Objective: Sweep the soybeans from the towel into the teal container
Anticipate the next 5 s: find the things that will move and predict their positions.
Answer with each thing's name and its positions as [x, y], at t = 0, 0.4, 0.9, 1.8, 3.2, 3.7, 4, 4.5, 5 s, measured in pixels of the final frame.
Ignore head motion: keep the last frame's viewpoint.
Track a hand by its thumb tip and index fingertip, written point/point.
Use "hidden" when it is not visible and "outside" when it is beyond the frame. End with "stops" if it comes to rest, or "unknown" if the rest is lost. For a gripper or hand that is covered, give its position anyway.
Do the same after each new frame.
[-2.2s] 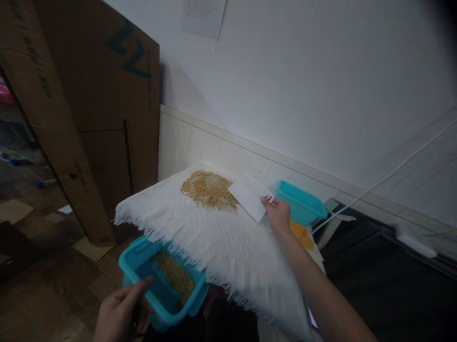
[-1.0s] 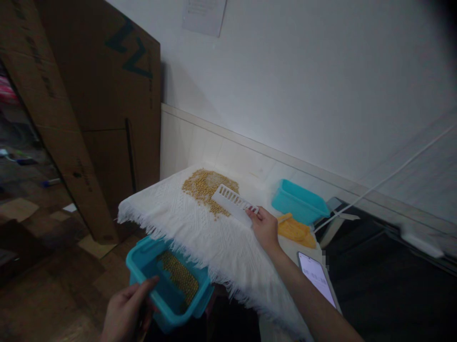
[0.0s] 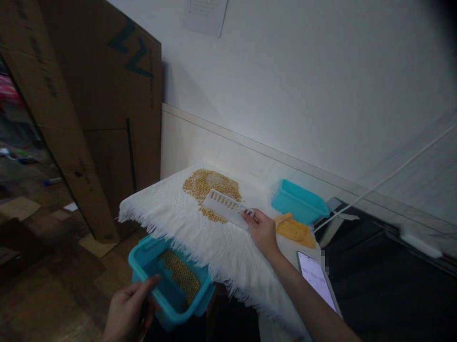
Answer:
white slotted plastic scraper: [228, 208] [225, 210] [218, 204] [219, 209] [213, 212] [220, 202] [211, 206] stops
right hand: [243, 214]/[241, 214] [241, 216]/[239, 216] [233, 211]/[231, 210] [235, 216]/[233, 214] [229, 217]/[227, 217] [233, 204]/[232, 204] [226, 204]/[225, 202] stops

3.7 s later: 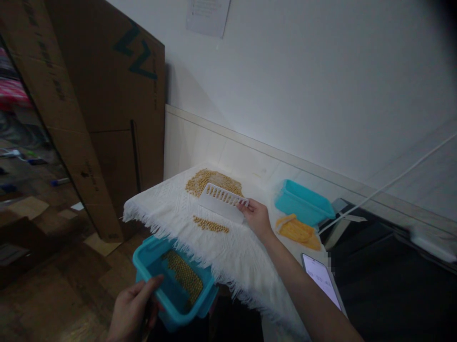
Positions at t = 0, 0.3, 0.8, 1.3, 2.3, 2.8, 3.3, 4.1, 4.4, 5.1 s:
white slotted plastic scraper: [223, 202] [214, 207] [214, 207] [213, 208] [228, 201] [206, 215] [212, 199] [244, 225] [248, 235] [250, 245]
teal container with handles: [176, 281] [175, 280] [175, 281] [175, 280] [175, 281] [178, 282] [177, 282] [181, 284] [184, 287] [187, 286]
pile of soybeans: [213, 185] [213, 184] [212, 184] [212, 183] [209, 184] [215, 186] [216, 179] [216, 190] [217, 193] [220, 193]
left hand: [164, 274]/[159, 304] [162, 273]/[157, 304] [163, 274]/[158, 304] [164, 274]/[157, 305] [163, 276]/[154, 307] [166, 276]/[160, 307] [166, 275]/[159, 306] [167, 281]/[159, 312] [170, 282]/[165, 314] [174, 282]/[169, 316]
right hand: [236, 204]/[235, 205] [230, 205]/[228, 203] [229, 205]/[228, 203] [229, 206]/[227, 203] [240, 201]/[241, 202] [223, 215]/[222, 212] [223, 197]/[224, 197] [261, 240]/[259, 237] [265, 251]/[261, 247] [269, 266]/[264, 261]

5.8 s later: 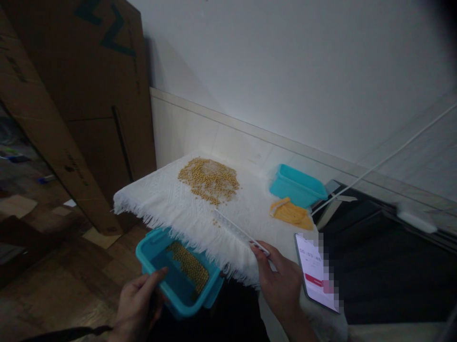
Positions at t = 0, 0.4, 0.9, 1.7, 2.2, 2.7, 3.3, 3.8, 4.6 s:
white slotted plastic scraper: [239, 233] [230, 236] [228, 255] [236, 216] [228, 228] [225, 233] [243, 214] [243, 213] [238, 215]
right hand: [258, 249]/[253, 246] [251, 248]/[245, 245] [247, 261]/[238, 255] [252, 225]/[249, 223] [248, 235]/[243, 234] [249, 240]/[244, 238] [260, 225]/[258, 223] [259, 225]/[258, 223] [255, 225]/[253, 225]

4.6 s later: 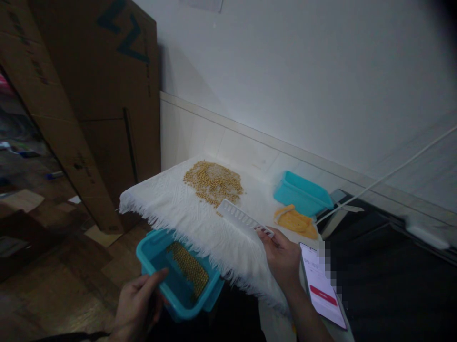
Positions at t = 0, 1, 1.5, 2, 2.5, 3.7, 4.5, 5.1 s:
white slotted plastic scraper: [243, 220] [221, 242] [237, 213] [239, 214] [237, 214] [226, 219] [242, 214] [240, 222]
teal container with handles: [180, 273] [176, 268] stops
right hand: [261, 232]/[259, 231] [247, 250]/[241, 246] [255, 223]/[253, 221] [256, 222]/[253, 220] [254, 224]/[252, 222] [244, 232]/[242, 230] [258, 225]/[257, 222] [258, 235]/[257, 232]

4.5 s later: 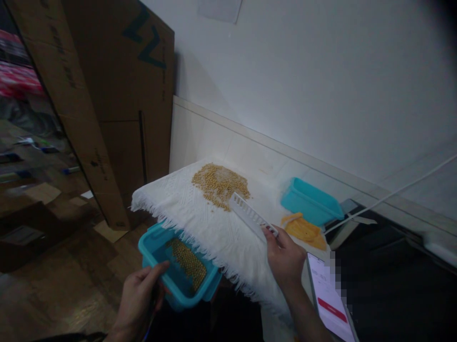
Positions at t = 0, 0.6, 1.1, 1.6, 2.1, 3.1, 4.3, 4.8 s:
white slotted plastic scraper: [251, 218] [248, 225] [247, 223] [242, 223] [242, 230] [225, 245] [239, 218] [230, 221]
right hand: [267, 230]/[266, 227] [266, 240]/[264, 237] [264, 237]/[262, 233] [258, 238]/[255, 235] [260, 243]/[258, 241] [250, 252]/[245, 250] [256, 230]/[254, 227] [247, 232]/[244, 229]

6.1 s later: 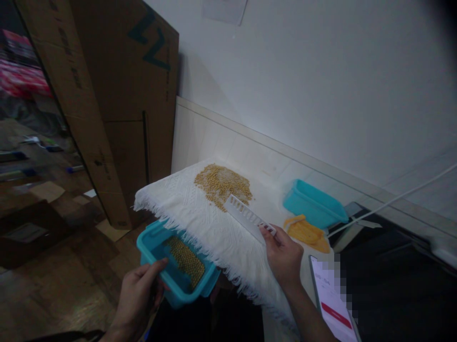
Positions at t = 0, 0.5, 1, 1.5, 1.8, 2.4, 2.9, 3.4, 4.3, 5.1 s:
white slotted plastic scraper: [248, 218] [250, 220] [247, 224] [244, 224] [239, 226] [220, 247] [246, 214] [240, 220] [233, 217] [223, 233]
right hand: [264, 230]/[263, 227] [265, 232]/[265, 230] [265, 233]/[264, 231] [261, 234]/[259, 232] [257, 235]/[254, 233] [244, 254]/[238, 254] [261, 224]/[260, 221] [257, 228]/[255, 226] [248, 228]/[245, 225] [248, 238]/[244, 236]

